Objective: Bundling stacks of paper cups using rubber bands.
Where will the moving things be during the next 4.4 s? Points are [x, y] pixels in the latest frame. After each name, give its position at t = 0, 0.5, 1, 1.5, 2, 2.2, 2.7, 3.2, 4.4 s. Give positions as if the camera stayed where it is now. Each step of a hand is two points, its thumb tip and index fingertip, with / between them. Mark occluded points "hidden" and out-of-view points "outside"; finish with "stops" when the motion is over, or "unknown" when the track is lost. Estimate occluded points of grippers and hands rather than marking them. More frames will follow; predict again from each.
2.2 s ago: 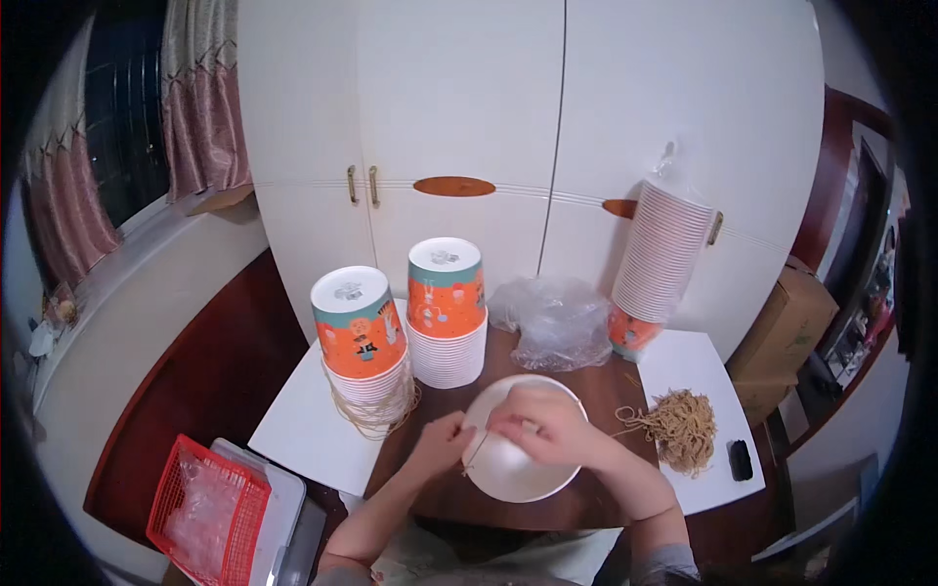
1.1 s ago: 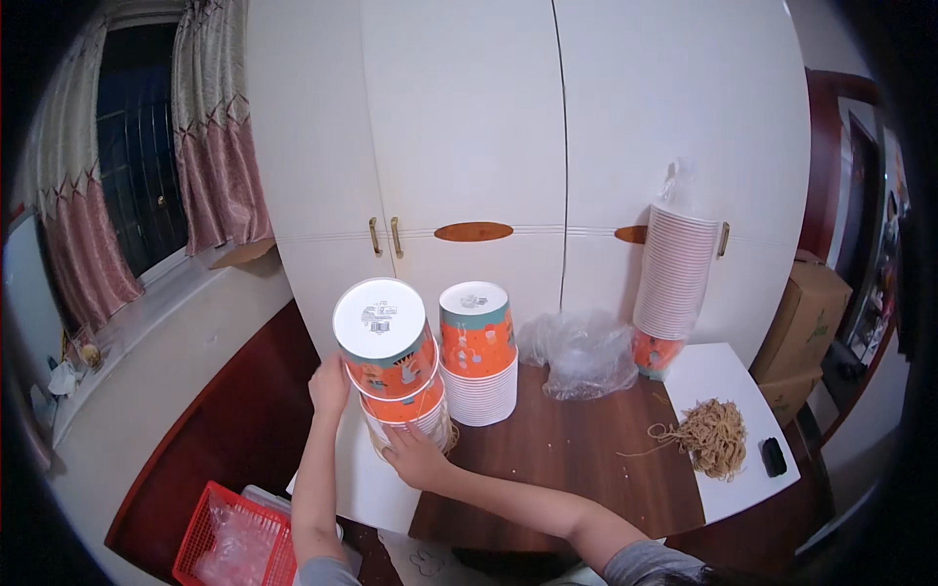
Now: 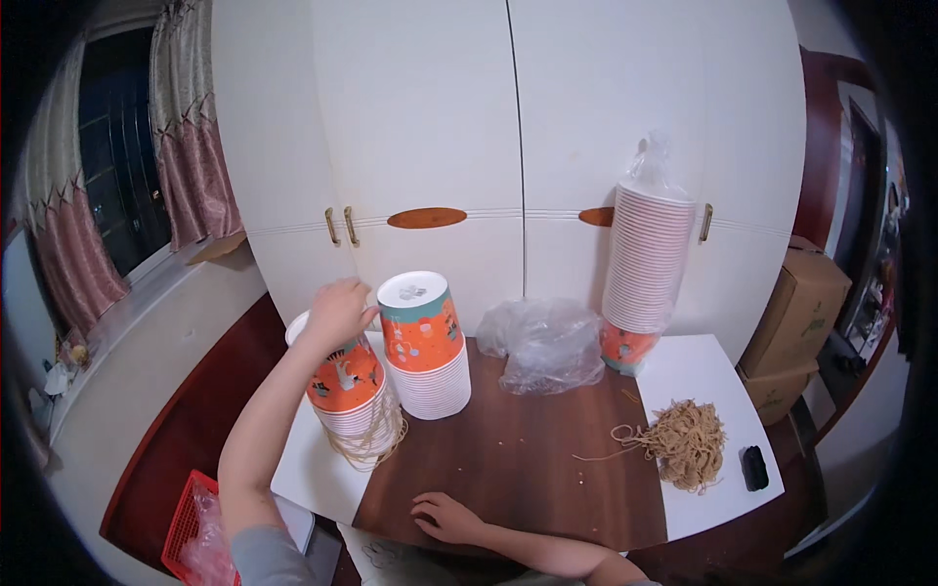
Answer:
orange and teal paper cup: [419, 321] [421, 323] [400, 244] [447, 403] [508, 483] [511, 496] [514, 497] [514, 497] [505, 502]
piece of tan twine: hidden hidden hidden [606, 453] [606, 453] [606, 453] [591, 450] [568, 471] [558, 501]
left hand: [375, 309]/[363, 300] [421, 307]/[412, 299] [378, 211]/[367, 209] [352, 375]/[374, 373] [458, 479]/[469, 472] [454, 493]/[456, 479] [438, 517]/[436, 500] [453, 527]/[452, 530] [451, 535]/[448, 536]
right hand: [420, 522]/[417, 512] [418, 521]/[415, 513] [417, 518]/[414, 511] [525, 450]/[528, 414] [551, 487]/[566, 453] [574, 470]/[576, 450] [585, 451]/[588, 447] [504, 504]/[499, 499] [480, 543]/[474, 535]

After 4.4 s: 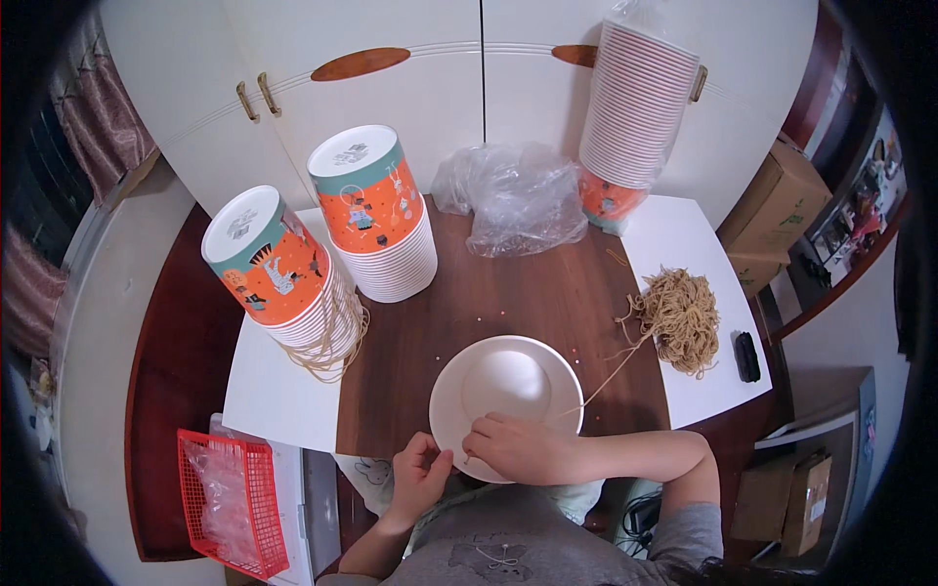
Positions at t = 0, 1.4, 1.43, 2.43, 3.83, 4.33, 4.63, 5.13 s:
orange and teal paper cup: [506, 407] [508, 387] stops
piece of tan twine: [575, 409] [475, 432] [474, 432] [477, 433] [452, 414] [443, 430] stops
left hand: [448, 449]/[444, 451] [458, 437]/[454, 432] [456, 438]/[453, 433] [409, 384]/[406, 376] [451, 390]/[460, 393] [448, 409]/[442, 398] [444, 401]/[430, 392] [444, 425]/[434, 410]
right hand: [482, 457]/[473, 447] [478, 430]/[473, 418] [478, 430]/[473, 418] [497, 413]/[493, 386] [470, 407]/[477, 397] [452, 423]/[451, 393] [447, 419]/[444, 392] [453, 411]/[451, 399]

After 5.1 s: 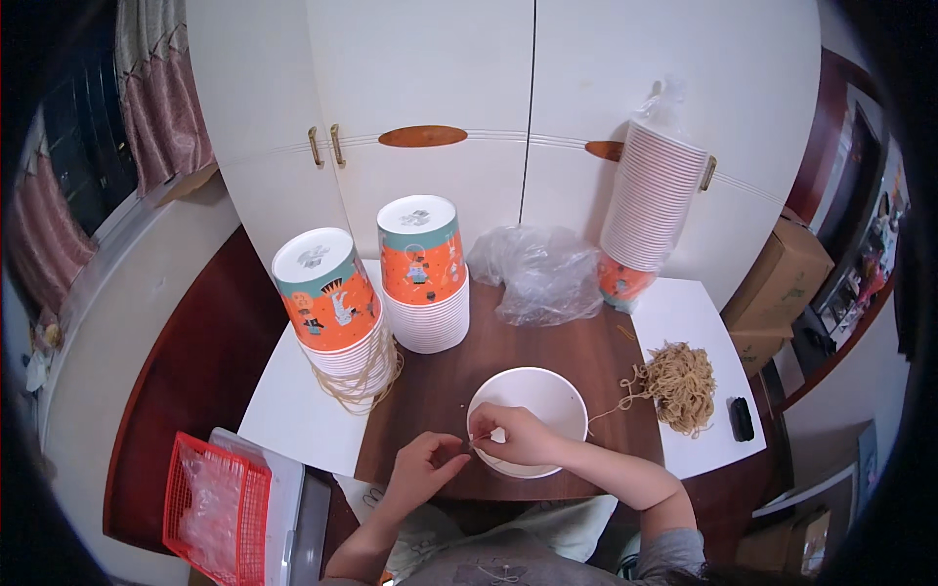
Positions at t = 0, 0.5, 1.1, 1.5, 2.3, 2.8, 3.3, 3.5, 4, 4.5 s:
orange and teal paper cup: [528, 422] [528, 422] [528, 422] [528, 422] [528, 422] [528, 422] [511, 428] stops
piece of tan twine: [471, 445] [471, 443] [475, 443] [476, 447] [481, 449] [487, 448] [499, 460] [496, 458] [488, 447] [476, 415]
left hand: [466, 457]/[459, 444] [460, 447]/[462, 438] [468, 445]/[468, 435] [468, 450]/[472, 448] [464, 447]/[472, 442] [472, 442]/[474, 439] [467, 436]/[467, 432] [463, 435]/[463, 431] [461, 444]/[460, 436] [462, 445]/[458, 438]
right hand: [478, 443]/[478, 432] [482, 445]/[479, 431] [481, 445]/[480, 432] [481, 446]/[482, 436] [480, 446]/[478, 439] [485, 439]/[485, 433] [484, 446]/[484, 439] [486, 448]/[483, 443] [480, 439]/[478, 433] [475, 412]/[476, 396]

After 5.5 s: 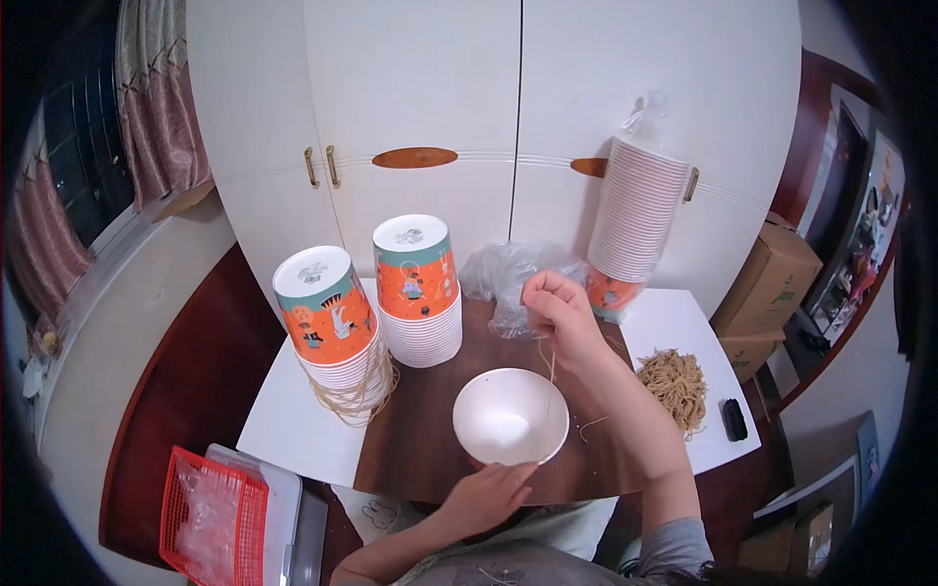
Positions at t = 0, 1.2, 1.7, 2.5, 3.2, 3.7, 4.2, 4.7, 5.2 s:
piece of tan twine: [551, 374] [493, 435] [487, 405] [522, 437] [523, 438] [523, 437] [518, 434] [515, 435] [523, 435]
left hand: [526, 487]/[532, 464] [472, 412]/[469, 411] [467, 386]/[475, 373] [472, 405]/[479, 389] [473, 406]/[480, 390] [464, 392]/[467, 380] [466, 388]/[469, 399] [465, 392]/[466, 398] [468, 389]/[475, 384]
right hand: [527, 296]/[526, 298] [481, 419]/[475, 392] [485, 394]/[488, 393] [485, 398]/[491, 400] [486, 396]/[492, 400] [483, 397]/[482, 397] [476, 403]/[483, 400] [474, 396]/[474, 392] [487, 395]/[491, 392]

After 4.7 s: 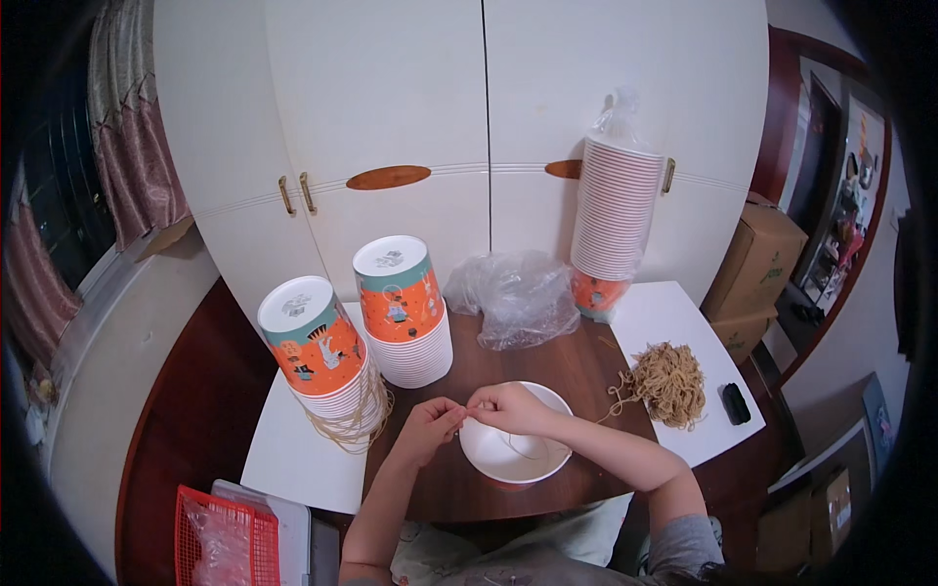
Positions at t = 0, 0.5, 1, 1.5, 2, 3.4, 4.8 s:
orange and teal paper cup: [516, 435] [516, 435] [516, 434] [516, 433] [515, 435] [476, 414] [478, 409]
piece of tan twine: [516, 447] [525, 446] [516, 438] [516, 438] [515, 441] [480, 385] [483, 387]
left hand: [462, 410]/[463, 415] [465, 405]/[471, 400] [467, 408]/[473, 404] [467, 409]/[475, 403] [464, 411]/[466, 411] [454, 439]/[460, 436] [449, 447]/[440, 439]
right hand: [471, 413]/[470, 409] [484, 409]/[487, 406] [483, 409]/[488, 406] [482, 409]/[489, 407] [478, 413]/[484, 410] [466, 426]/[465, 415] [470, 446]/[474, 435]

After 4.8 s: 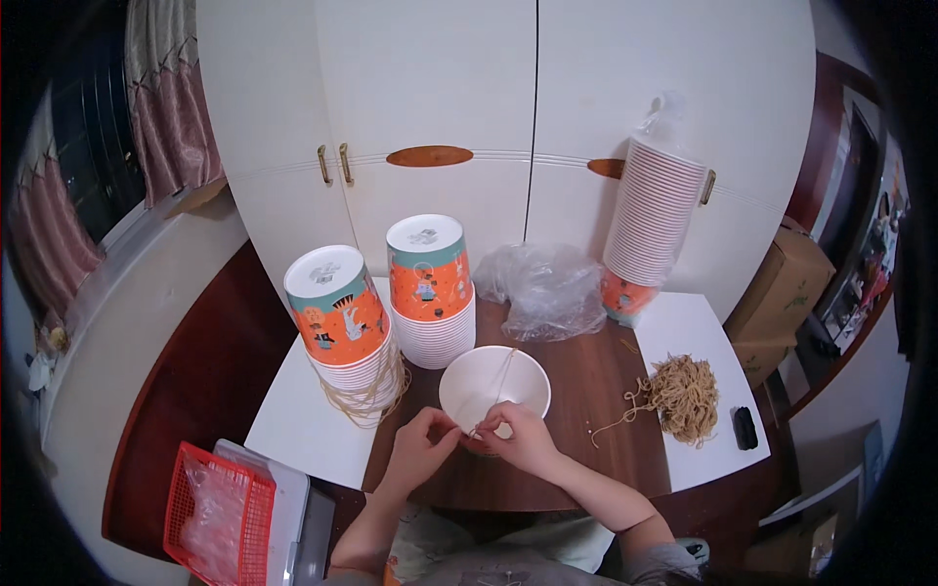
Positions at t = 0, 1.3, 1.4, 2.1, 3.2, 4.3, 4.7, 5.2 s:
piece of tan twine: [503, 377] [502, 376] [503, 376] [506, 379] [501, 380] [496, 383] [497, 384] [474, 404]
right hand: [481, 435]/[487, 423] [477, 434]/[486, 424] [479, 434]/[486, 425] [474, 443]/[471, 427] [482, 431]/[479, 425] [478, 430]/[479, 423] [479, 427]/[480, 421] [480, 378]/[488, 370]

